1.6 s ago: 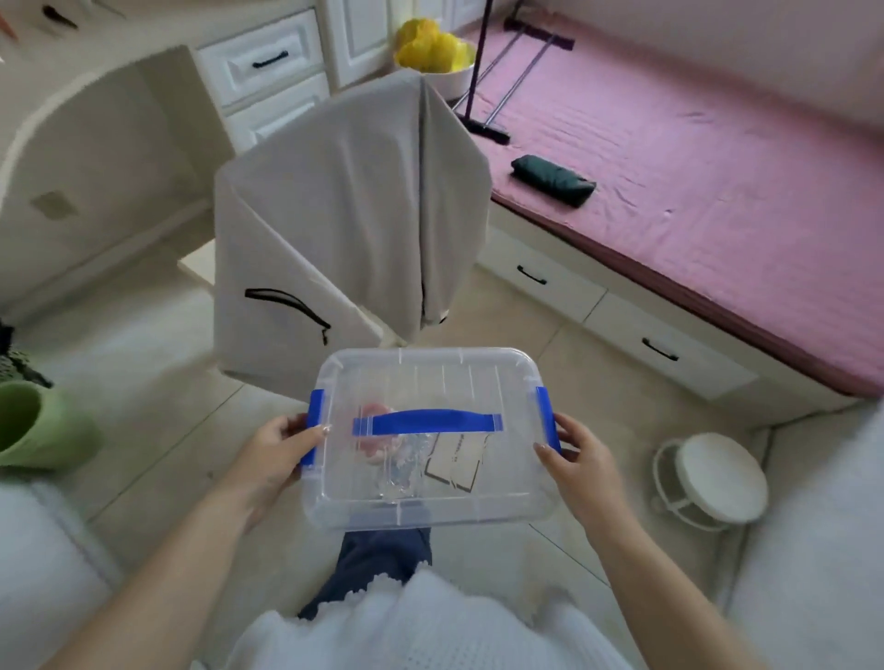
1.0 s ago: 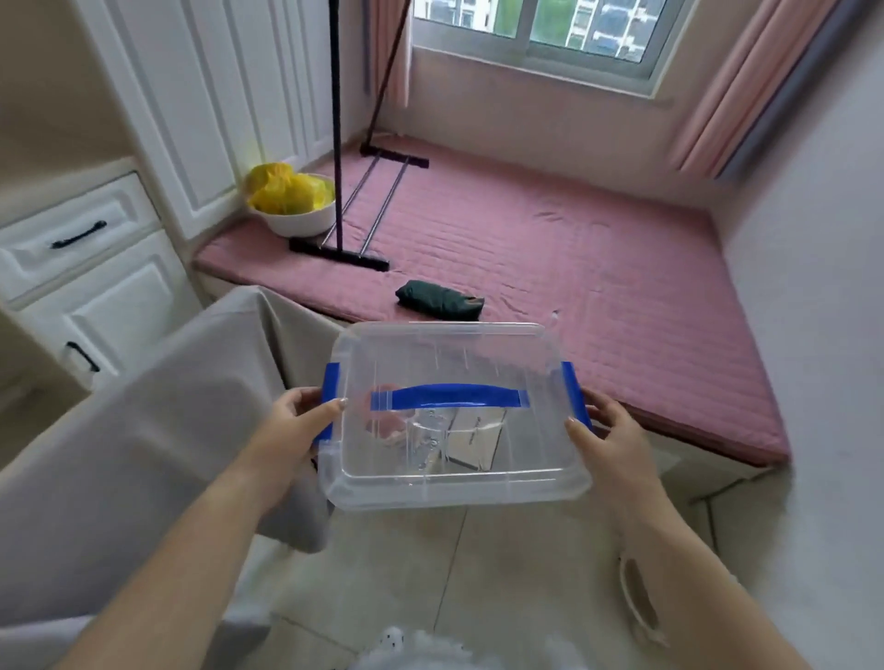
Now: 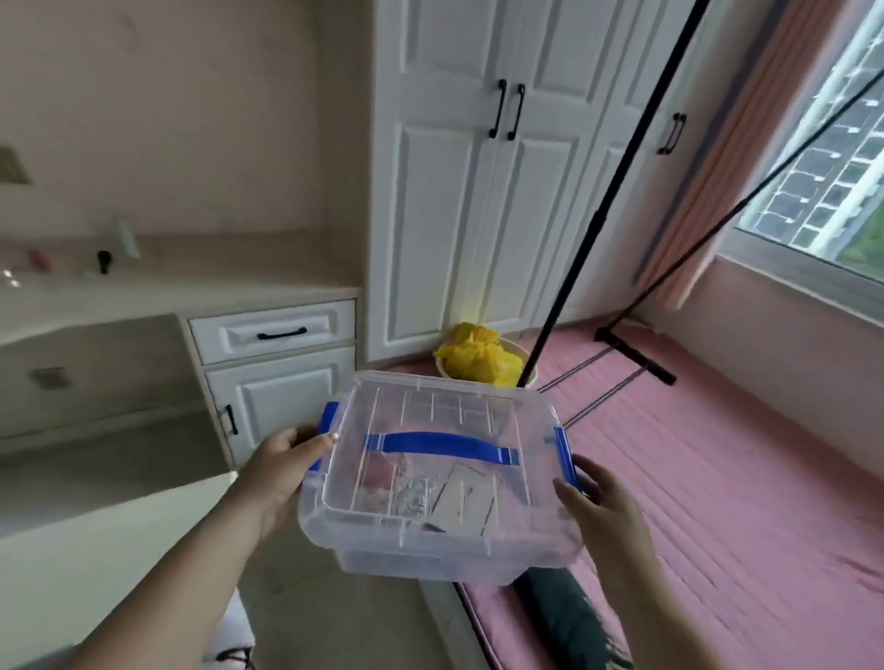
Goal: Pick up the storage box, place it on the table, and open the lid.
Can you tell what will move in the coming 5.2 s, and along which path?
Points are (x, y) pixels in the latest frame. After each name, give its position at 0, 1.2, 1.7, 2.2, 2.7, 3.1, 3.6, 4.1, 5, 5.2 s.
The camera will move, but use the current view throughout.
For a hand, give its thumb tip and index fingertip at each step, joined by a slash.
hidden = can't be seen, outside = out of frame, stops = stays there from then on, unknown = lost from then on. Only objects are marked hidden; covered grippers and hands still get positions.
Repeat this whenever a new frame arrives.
clear storage box with blue latches: (437, 504) (267, 239) (249, 223) stops
clear lid with blue handle: (439, 456) (261, 221) (245, 209) (247, 216) (249, 218) (249, 218) (249, 218) (247, 208) (241, 181) (243, 195)
plain pink round compact: (377, 472) (228, 265) (222, 252) (228, 259) stops
ornate pink and white round compact: (376, 497) (236, 268) (226, 252) (231, 259) stops
ornate silver and blue palette: (410, 497) (257, 245) (241, 230) stops
cream rectangular palette with black border: (463, 501) (284, 258) (267, 244) (270, 251) stops
left hand: (342, 433)/(338, 439) (204, 220)/(209, 227) (194, 206)/(201, 209) (199, 215)/(204, 216) (199, 210)/(198, 225) (190, 224)/(189, 226) (189, 213)/(196, 209) (222, 230)/(194, 207) (203, 181)/(198, 170) (208, 192)/(199, 187)
right hand: (554, 479)/(565, 450) (317, 220)/(319, 213) (294, 212)/(295, 206) (293, 217)/(297, 212) (296, 209)/(301, 221) (308, 220)/(309, 230) (307, 218)/(308, 214) (285, 229)/(289, 203) (274, 175)/(289, 177) (274, 184)/(291, 187)

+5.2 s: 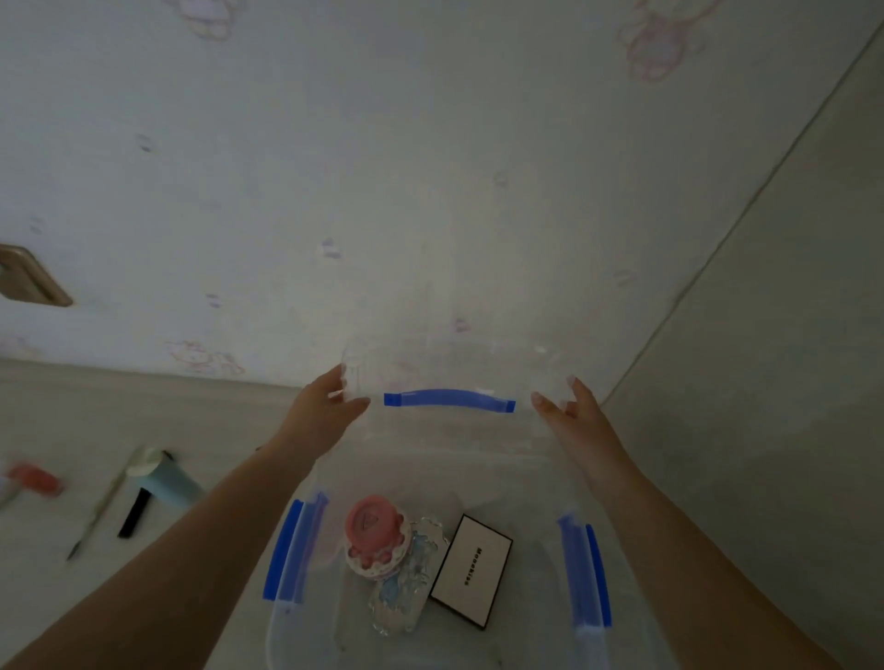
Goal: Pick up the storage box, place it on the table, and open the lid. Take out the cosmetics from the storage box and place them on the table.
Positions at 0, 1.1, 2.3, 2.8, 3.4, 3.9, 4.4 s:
clear lid with blue handle: (450, 398) (447, 427) (453, 421) stops
plain pink round compact: (373, 524) (373, 524) (388, 549) (396, 545) (251, 548) outside outside
ornate pink and white round compact: (378, 555) (378, 555) (394, 565) (400, 565) (360, 500) (91, 633) outside
left hand: (370, 398)/(360, 364) (359, 410)/(351, 396) (380, 522)/(376, 503) (364, 535)/(373, 505) (284, 596)/(240, 522) outside outside
right hand: (533, 390)/(572, 371) (536, 404)/(554, 403) (373, 581)/(389, 518) (372, 591)/(379, 525) (346, 582)/(365, 444) outside/(87, 571) outside/(4, 570)

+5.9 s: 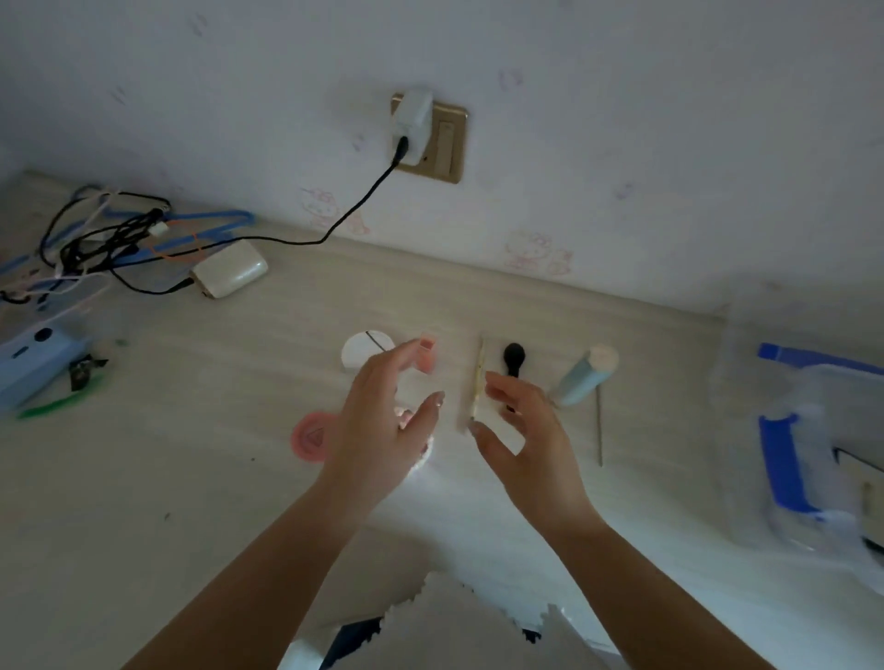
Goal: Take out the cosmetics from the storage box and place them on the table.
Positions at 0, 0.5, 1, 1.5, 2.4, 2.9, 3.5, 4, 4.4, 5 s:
ornate silver and blue palette: (859, 515) (859, 515) (859, 515) (858, 511) (873, 503) outside (609, 485) (458, 521) (493, 491) (500, 482)
cream rectangular palette with black border: (865, 497) (865, 497) (865, 497) (858, 501) (871, 496) outside (727, 480) (539, 526) (555, 497) (556, 495)
left hand: (440, 394)/(424, 344) (882, 469)/(876, 408) outside/(863, 430) (834, 456)/(842, 471) (855, 461)/(844, 451) outside (577, 428)/(583, 412) (449, 488)/(462, 481) (497, 469)/(491, 454) (514, 487)/(489, 441)
right hand: (468, 425)/(483, 374) outside outside outside outside outside (779, 470)/(757, 436) (569, 517)/(559, 495) (570, 498)/(582, 462) (562, 494)/(591, 448)

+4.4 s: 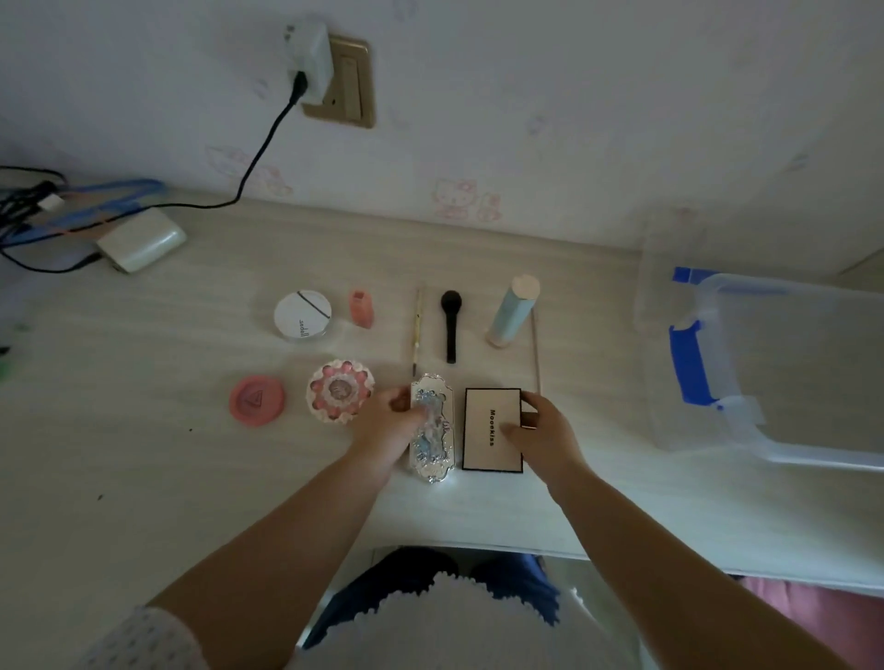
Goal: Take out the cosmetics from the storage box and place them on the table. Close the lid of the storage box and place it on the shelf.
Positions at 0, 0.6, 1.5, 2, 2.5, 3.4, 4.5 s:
clear lid with blue handle: (729, 276) (729, 276) (729, 276) (729, 276) (729, 276) (862, 232) (846, 372)
ornate silver and blue palette: (431, 428) (438, 421) (463, 438) stops
left hand: (434, 409)/(429, 397) (453, 425)/(427, 386) (563, 318)/(574, 301) (700, 250)/(684, 241) (665, 257)/(612, 235) (727, 232)/(732, 196) (744, 380)/(740, 362)
right hand: (506, 427)/(516, 395) (498, 425)/(523, 381) (614, 340)/(640, 304) outside (840, 256)/(841, 246) outside outside

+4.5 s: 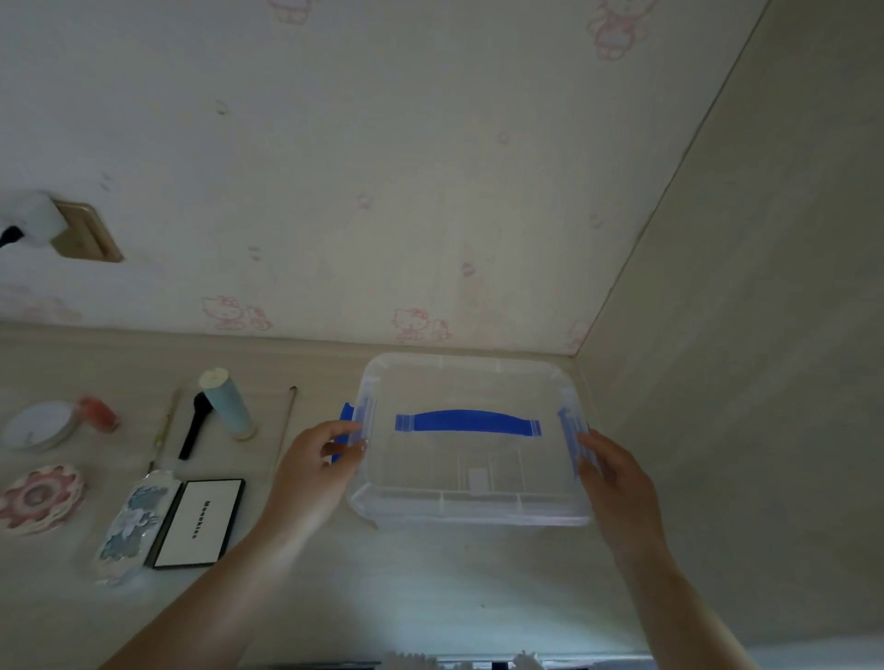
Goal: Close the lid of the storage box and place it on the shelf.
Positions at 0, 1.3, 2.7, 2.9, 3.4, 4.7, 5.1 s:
clear storage box with blue latches: (467, 463) (469, 469) (490, 431) (515, 367) (620, 111) hidden hidden
clear lid with blue handle: (467, 427) (468, 431) (498, 345) (530, 268) outside hidden hidden
left hand: (363, 441)/(364, 425) (371, 438)/(378, 434) (431, 424)/(397, 350) (438, 353)/(410, 285) (458, 15)/outside unknown
right hand: (577, 463)/(574, 436) (584, 457)/(573, 449) (577, 426)/(591, 375) (627, 349)/(637, 298) (830, 95)/(827, 31) unknown

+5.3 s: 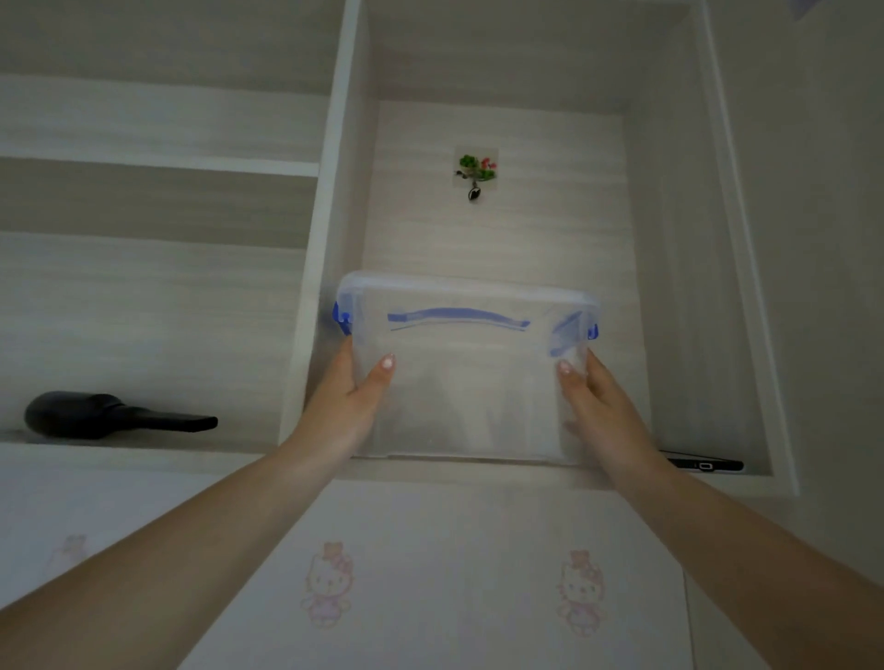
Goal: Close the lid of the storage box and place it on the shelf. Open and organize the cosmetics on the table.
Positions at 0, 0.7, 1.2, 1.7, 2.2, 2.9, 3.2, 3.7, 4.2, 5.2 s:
left hand: (387, 353)/(379, 323) (373, 358)/(364, 350) (369, 441)/(355, 383) outside/(194, 612) outside outside outside unknown
right hand: (558, 357)/(566, 328) (532, 378)/(547, 343) (536, 444)/(554, 389) (300, 669)/(331, 579) outside outside outside unknown

